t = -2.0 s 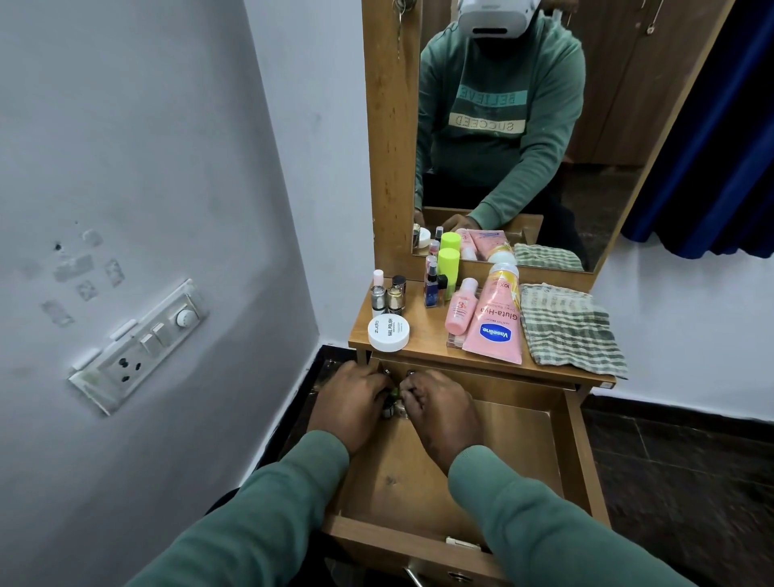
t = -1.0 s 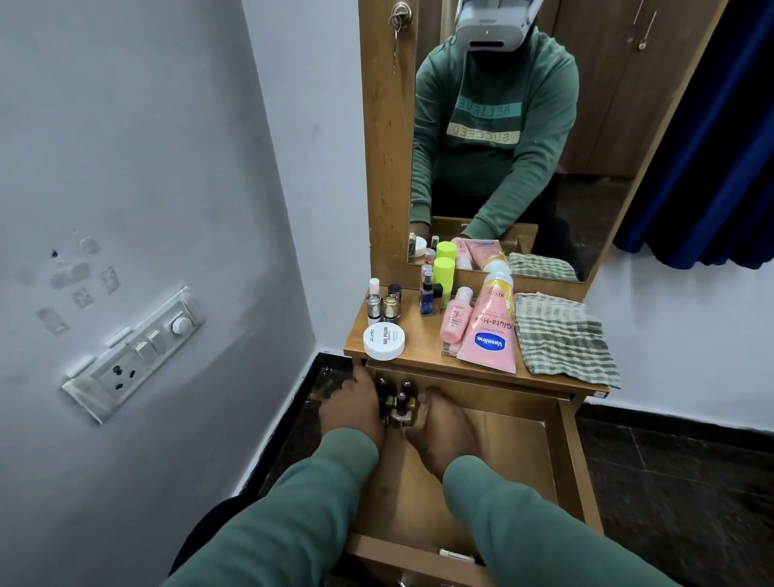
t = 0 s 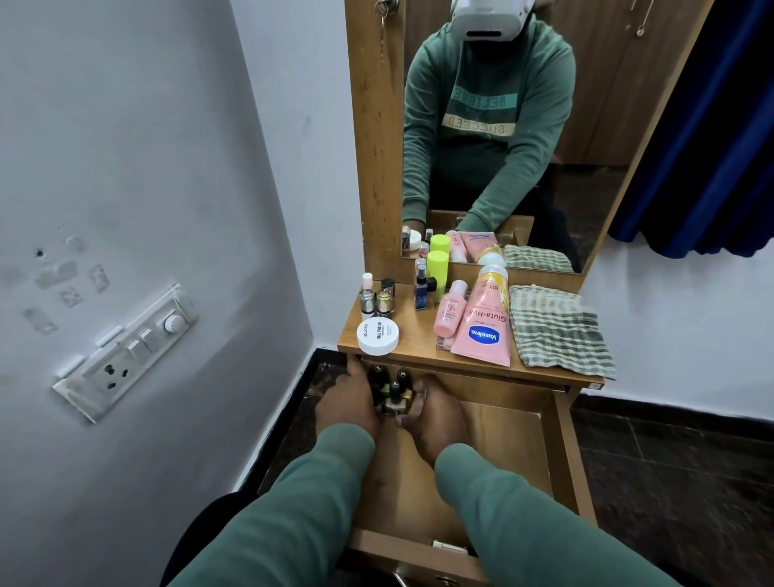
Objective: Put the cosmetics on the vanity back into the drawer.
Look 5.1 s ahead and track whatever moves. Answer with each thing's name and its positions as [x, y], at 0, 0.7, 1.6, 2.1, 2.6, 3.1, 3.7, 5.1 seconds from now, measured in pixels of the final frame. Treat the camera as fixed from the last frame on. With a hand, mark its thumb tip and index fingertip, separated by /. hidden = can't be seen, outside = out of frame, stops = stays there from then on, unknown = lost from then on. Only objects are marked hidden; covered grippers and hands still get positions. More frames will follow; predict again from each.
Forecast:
white-capped nail polish bottle: [368, 282] [368, 282] [365, 282] [347, 254] [373, 396] [375, 406] [375, 404] hidden
black-capped nail polish bottle: [388, 287] [388, 287] [388, 283] [396, 236] [405, 402] [397, 407] [394, 393] hidden
silver-capped nail polish bottle: [368, 303] [368, 303] [368, 303] [368, 303] [368, 303] [368, 303] [368, 303] [388, 403]
gold-capped nail polish bottle: [385, 303] [385, 303] [385, 303] [385, 303] [385, 303] [385, 303] [385, 303] [406, 403]
left hand: [368, 402]/[354, 365] [348, 262]/[364, 249] [359, 277]/[368, 275] [335, 237]/[343, 226] [368, 392]/[376, 392] [370, 402]/[378, 403] [389, 399]/[382, 394] [390, 428]/[386, 403]
right hand: [395, 419]/[407, 398] [408, 263]/[391, 251] [400, 275]/[381, 273] [403, 231]/[400, 217] [404, 413]/[403, 402] [393, 418]/[398, 398] [391, 395]/[397, 384] [404, 435]/[396, 412]

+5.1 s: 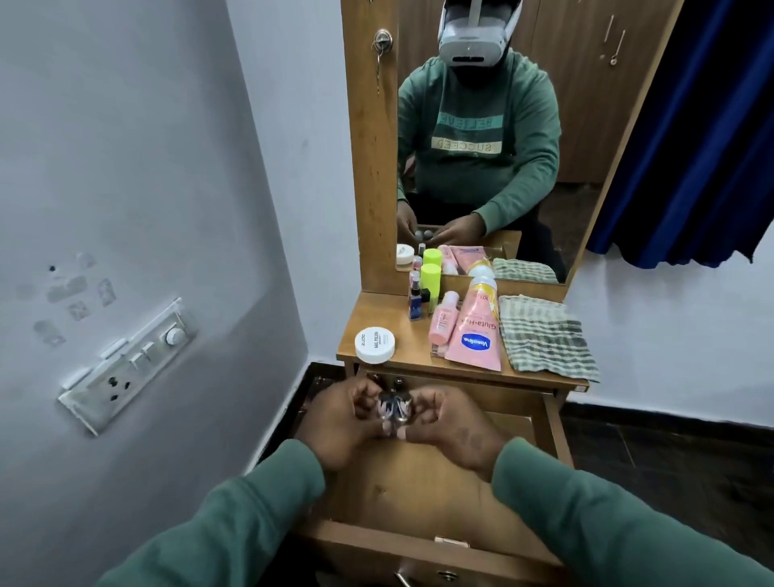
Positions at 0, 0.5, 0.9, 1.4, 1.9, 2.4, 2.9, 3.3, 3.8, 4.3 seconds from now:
silver-capped nail polish bottle: [386, 408] [381, 433] [373, 432] [370, 434] [369, 434] [370, 434] [370, 435] [369, 437] [369, 433] [368, 429]
gold-capped nail polish bottle: [403, 408] [398, 434] [395, 436] [389, 438] [391, 439] [387, 437] [387, 436] [387, 438] [391, 430] [391, 430]
left hand: [388, 432]/[384, 408] [388, 444]/[378, 415] [382, 438]/[372, 418] [379, 446]/[371, 418] [377, 448]/[368, 419] [370, 442]/[365, 417] [370, 446]/[363, 411] [370, 452]/[365, 408] [404, 438]/[383, 379] [413, 274]/[422, 263]
right hand: [402, 438]/[393, 416] [393, 453]/[392, 440] [385, 461]/[396, 441] [387, 461]/[403, 447] [386, 460]/[403, 448] [388, 461]/[398, 449] [389, 462]/[400, 449] [393, 469]/[404, 451] [429, 400]/[423, 396] [442, 276]/[428, 255]

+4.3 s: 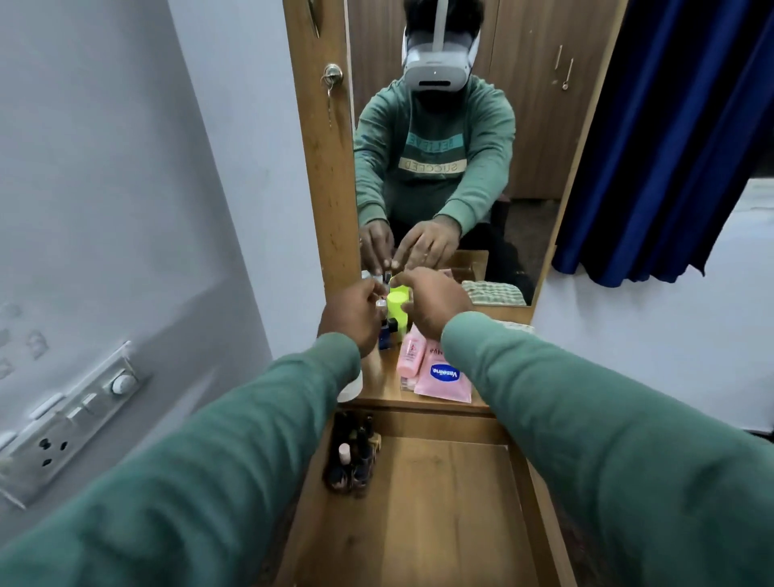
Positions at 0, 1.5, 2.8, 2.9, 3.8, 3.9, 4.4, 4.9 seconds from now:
small blue spray bottle: [383, 332] [402, 436] [402, 442] [403, 444] [400, 436] stops
neon green bottle: [398, 313] [422, 440] stops
slim pink and red lip balm: [381, 306] [381, 306] [381, 306] [381, 306] [380, 309] [381, 308] [403, 446] [404, 459]
small clear vial with black cap: [393, 330] [393, 330] [393, 330] [393, 330] [391, 317] [394, 317] [421, 453] [422, 464]
left hand: [377, 304]/[386, 293] [396, 434]/[403, 431] [394, 431]/[401, 417] [398, 430]/[402, 419] [370, 305]/[379, 305] [374, 310]/[379, 309] [396, 433]/[397, 430] [397, 446]/[400, 443]
right hand: [408, 304]/[393, 283] [420, 445]/[435, 441] [420, 445]/[429, 436] [413, 440]/[421, 428] [390, 322]/[385, 308] [395, 322]/[389, 308] [419, 454]/[411, 431] [424, 468]/[417, 453]

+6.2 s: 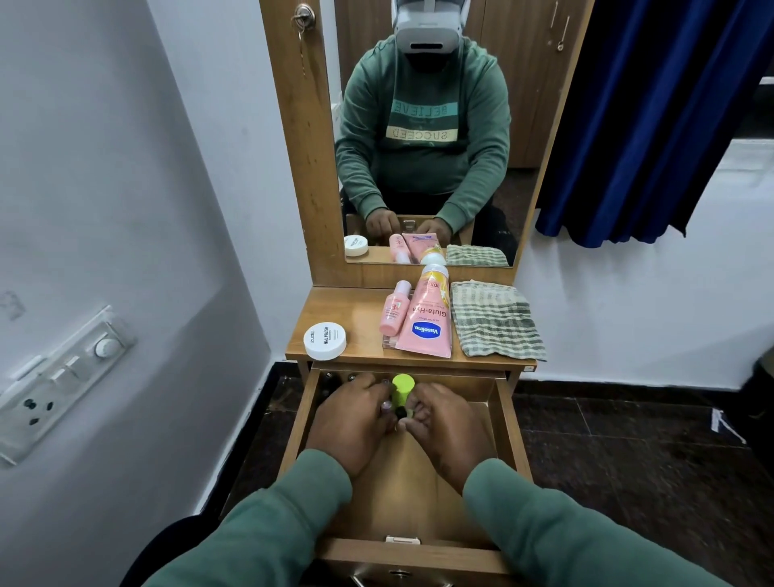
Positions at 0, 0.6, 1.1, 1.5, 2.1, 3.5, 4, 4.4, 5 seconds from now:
round white jar: [324, 340] [322, 340] [322, 366] [323, 494] [317, 504] [329, 499] stops
pink Vaseline tube: [428, 312] [428, 312] [428, 312] [428, 312] [428, 312] [428, 312] [436, 301] [447, 292] [493, 325]
left hand: [394, 404]/[396, 382] [329, 370]/[307, 318] [317, 396]/[311, 328] [310, 506]/[324, 465] [305, 478]/[316, 468] [403, 305]/[385, 321] [417, 307]/[412, 291] [431, 304]/[421, 294] [456, 333]/[463, 306]
right hand: [402, 425]/[409, 412] [333, 361]/[334, 328] [329, 393]/[339, 336] [342, 521]/[330, 455] [329, 516]/[315, 470] [397, 325]/[386, 312] [427, 325]/[441, 298] [429, 316]/[446, 295] [480, 350]/[495, 306]

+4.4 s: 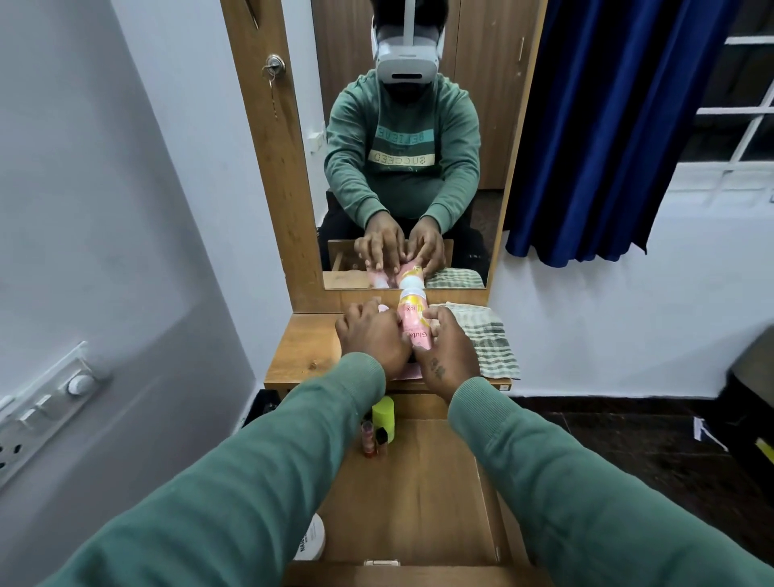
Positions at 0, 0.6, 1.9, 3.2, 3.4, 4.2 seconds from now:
pink Vaseline tube: [414, 318] [450, 350] [466, 448] [436, 459] stops
small pink bottle: [383, 310] [383, 310] [383, 310] [396, 340] [420, 411] [421, 435]
left hand: [406, 328]/[397, 318] [428, 356]/[434, 330] [438, 482]/[447, 472] [389, 365]/[388, 341] [414, 441]/[421, 408] [422, 469]/[435, 454]
right hand: [404, 339]/[420, 319] [451, 372]/[464, 329] [446, 500]/[441, 445] [399, 374]/[396, 342] [423, 451]/[416, 415] [430, 464]/[418, 453]

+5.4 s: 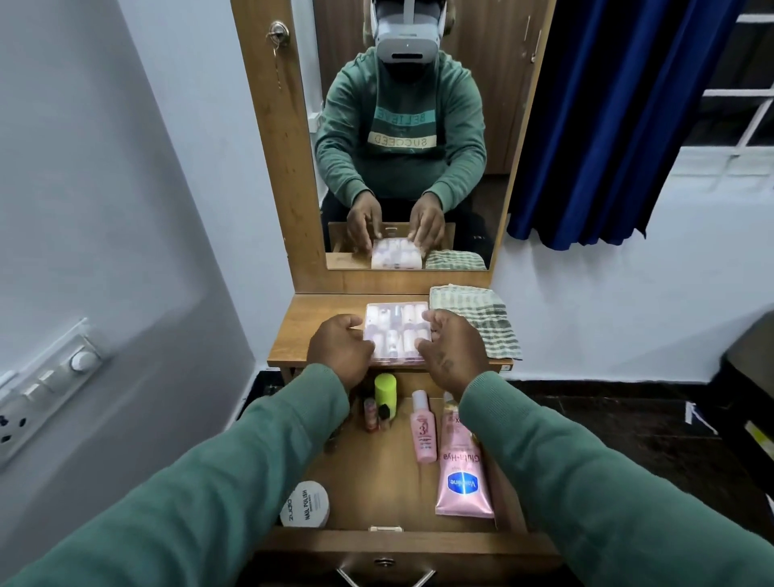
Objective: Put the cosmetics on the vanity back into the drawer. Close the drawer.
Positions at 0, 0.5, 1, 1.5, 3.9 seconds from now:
clear plastic box of false nails: [397, 333] [388, 440] [384, 474] [380, 483] [378, 464]
wooden drawer: [389, 460] [389, 460] [389, 460] [389, 460] [389, 434]
left hand: [367, 346]/[360, 322] [352, 461]/[356, 426] [368, 479]/[361, 465] [380, 485]/[365, 492] [339, 513]/[347, 494]
right hand: [421, 342]/[428, 314] [425, 451]/[423, 447] [418, 478]/[409, 474] [412, 503]/[396, 486] [436, 543]/[429, 526]

